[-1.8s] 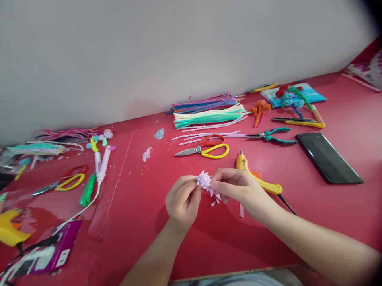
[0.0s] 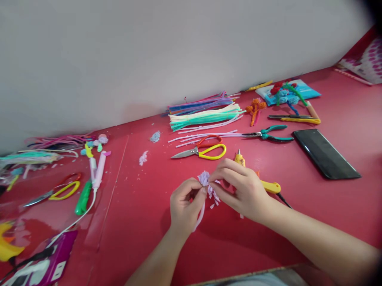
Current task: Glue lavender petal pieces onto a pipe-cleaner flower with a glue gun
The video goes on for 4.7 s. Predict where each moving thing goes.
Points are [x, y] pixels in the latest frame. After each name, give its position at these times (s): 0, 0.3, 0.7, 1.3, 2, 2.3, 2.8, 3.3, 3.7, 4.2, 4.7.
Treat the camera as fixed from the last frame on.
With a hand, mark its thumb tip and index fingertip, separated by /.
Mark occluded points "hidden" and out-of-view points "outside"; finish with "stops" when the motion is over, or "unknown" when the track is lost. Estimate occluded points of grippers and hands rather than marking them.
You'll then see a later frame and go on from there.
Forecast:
lavender pipe-cleaner flower with stem: [204, 184] [205, 183] [201, 180] [196, 175] [208, 187] [210, 194] [209, 199] [210, 200] [209, 201] [210, 200] [209, 191]
yellow hot glue gun: [247, 172] [247, 172] [247, 172] [248, 178] [237, 174] [246, 168] stops
left hand: [183, 187]/[184, 194] [185, 187]/[187, 193] [181, 181]/[179, 188] [177, 176]/[177, 183] [184, 191]/[187, 194] [184, 197]/[190, 195] [186, 198]/[193, 195] [188, 197]/[194, 192] [187, 196]/[193, 192] [187, 197]/[195, 191] [192, 189]/[195, 192]
right hand: [195, 183]/[190, 183] [195, 182]/[191, 185] [203, 171]/[200, 169] [243, 189]/[237, 184] [207, 181]/[213, 180] [235, 176]/[227, 168] [205, 193]/[204, 197] [204, 192]/[203, 197] [203, 190]/[203, 196] [201, 190]/[201, 195] [204, 185]/[200, 183]

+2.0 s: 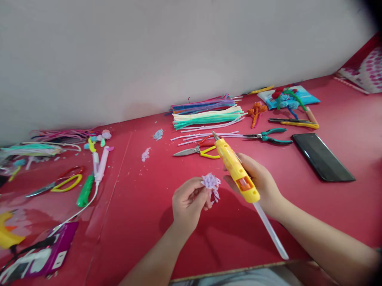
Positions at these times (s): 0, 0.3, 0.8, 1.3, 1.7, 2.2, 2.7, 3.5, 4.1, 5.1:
lavender pipe-cleaner flower with stem: [209, 183] [210, 189] [209, 194] [210, 196] [209, 196] [210, 195] [210, 186] [212, 188] stops
yellow hot glue gun: [236, 170] [245, 168] stops
left hand: [185, 186]/[188, 189] [186, 191]/[192, 189] [187, 193]/[195, 189] [189, 192]/[195, 187] [188, 191]/[194, 187] [188, 192]/[196, 186] [193, 185]/[196, 187] [196, 187]/[199, 189] [197, 187]/[198, 191] [196, 188]/[197, 193]
right hand: [208, 177]/[214, 176] [234, 175]/[226, 168] [206, 187]/[205, 190] [205, 186]/[204, 191] [204, 185]/[204, 190] [203, 185]/[202, 189] [205, 180]/[201, 178] [204, 178]/[201, 181] stops

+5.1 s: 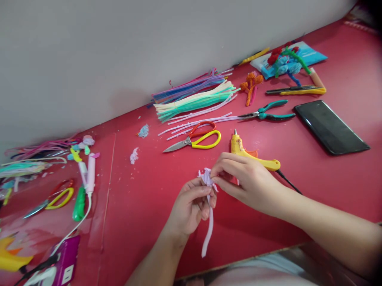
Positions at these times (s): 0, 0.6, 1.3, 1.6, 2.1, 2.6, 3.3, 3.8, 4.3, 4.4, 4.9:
lavender pipe-cleaner flower with stem: [208, 185] [208, 185] [200, 172] [193, 168] [191, 166] [191, 166] [190, 166] [176, 162] [182, 165] [184, 165] [202, 172]
yellow hot glue gun: [245, 154] [245, 154] [241, 155] [238, 166] [229, 182] [223, 185] [219, 189] [236, 158] [238, 154] stops
left hand: [190, 187]/[192, 192] [190, 187]/[193, 191] [178, 174]/[183, 181] [172, 171]/[175, 176] [170, 171]/[171, 177] [170, 171]/[171, 177] [170, 171]/[169, 177] [155, 167]/[156, 170] [160, 169]/[161, 173] [161, 170]/[163, 174] [179, 175]/[180, 182]
right hand: [196, 177]/[195, 180] [196, 180]/[195, 183] [237, 165]/[231, 157] [216, 179]/[216, 173] [200, 194]/[215, 196] [198, 194]/[213, 195] [197, 194]/[213, 196] [231, 164]/[225, 160] [190, 197]/[193, 201] [188, 196]/[191, 200] [196, 173]/[193, 174]

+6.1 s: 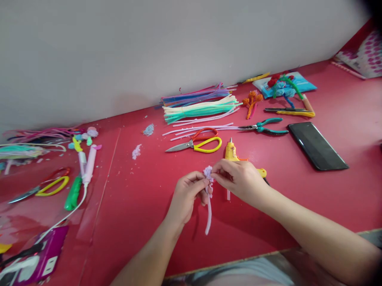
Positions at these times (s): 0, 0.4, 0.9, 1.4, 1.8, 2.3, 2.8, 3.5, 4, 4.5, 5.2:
lavender pipe-cleaner flower with stem: [208, 179] [207, 178] [202, 174] [203, 183] [205, 185] [202, 183] [204, 184] [204, 178] [207, 182] stops
small lavender petal piece: [212, 175] [211, 174] [216, 174] [211, 184] [212, 185] [211, 184] [211, 183] [213, 176] [211, 178] stops
left hand: [187, 178]/[188, 185] [186, 178]/[186, 185] [182, 178]/[183, 180] [179, 187]/[185, 181] [178, 189]/[186, 181] [177, 186]/[184, 180] [178, 186]/[185, 180] [182, 179]/[183, 181] [187, 180]/[185, 186] stops
right hand: [194, 174]/[196, 174] [195, 174]/[195, 174] [197, 173]/[198, 177] [192, 183]/[191, 188] [193, 183]/[193, 188] [194, 181]/[193, 188] [193, 182]/[192, 188] [196, 177]/[194, 177] [195, 177]/[191, 176] [195, 176]/[193, 179] [195, 177]/[193, 181]

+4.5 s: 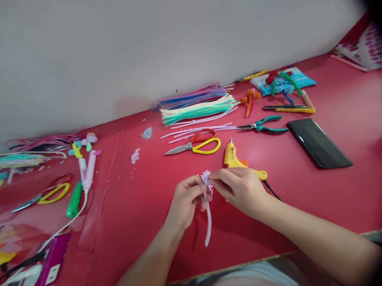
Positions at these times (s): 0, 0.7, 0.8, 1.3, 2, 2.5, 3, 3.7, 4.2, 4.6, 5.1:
lavender pipe-cleaner flower with stem: [207, 184] [206, 183] [206, 183] [200, 181] [196, 173] [189, 169] stops
yellow hot glue gun: [236, 162] [236, 162] [236, 162] [236, 162] [237, 158] [230, 188] [227, 189] stops
left hand: [186, 185]/[184, 190] [186, 185]/[184, 190] [186, 185]/[183, 190] [177, 185]/[181, 186] [175, 175]/[181, 177] [169, 172]/[171, 177] stops
right hand: [193, 180]/[192, 182] [193, 180]/[192, 184] [193, 180]/[192, 185] [221, 163]/[220, 159] [216, 167]/[221, 166] [201, 197]/[210, 197] [200, 195]/[211, 198] [201, 194]/[211, 198] [201, 195]/[212, 198] [200, 194]/[211, 198] [197, 197]/[210, 198]

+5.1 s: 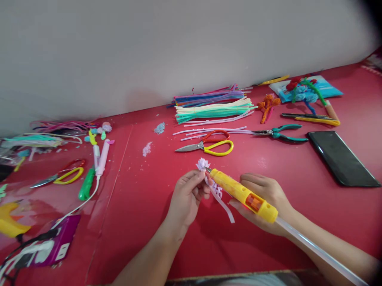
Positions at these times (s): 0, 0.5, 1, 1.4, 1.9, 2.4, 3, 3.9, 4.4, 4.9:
lavender pipe-cleaner flower with stem: [205, 171] [204, 171] [204, 171] [197, 166] [239, 197] [229, 194] [230, 195] [206, 170] stops
yellow hot glue gun: [244, 195] [244, 195] [244, 195] [254, 179] [249, 162] [238, 160] [234, 161] [267, 176] [247, 189] [247, 188]
left hand: [184, 171]/[185, 177] [183, 171]/[185, 176] [183, 171]/[186, 176] [177, 168]/[182, 171] [211, 195]/[214, 199] [204, 193]/[205, 197] [203, 193]/[207, 199] [181, 170]/[183, 175] stops
right hand: [211, 200]/[224, 202] [210, 202]/[225, 203] [213, 199]/[225, 203] [216, 186]/[219, 184] [221, 165]/[201, 170] [240, 171]/[245, 164] [237, 170]/[238, 170] [225, 184]/[220, 174] [215, 197]/[221, 202] [214, 195]/[220, 199]

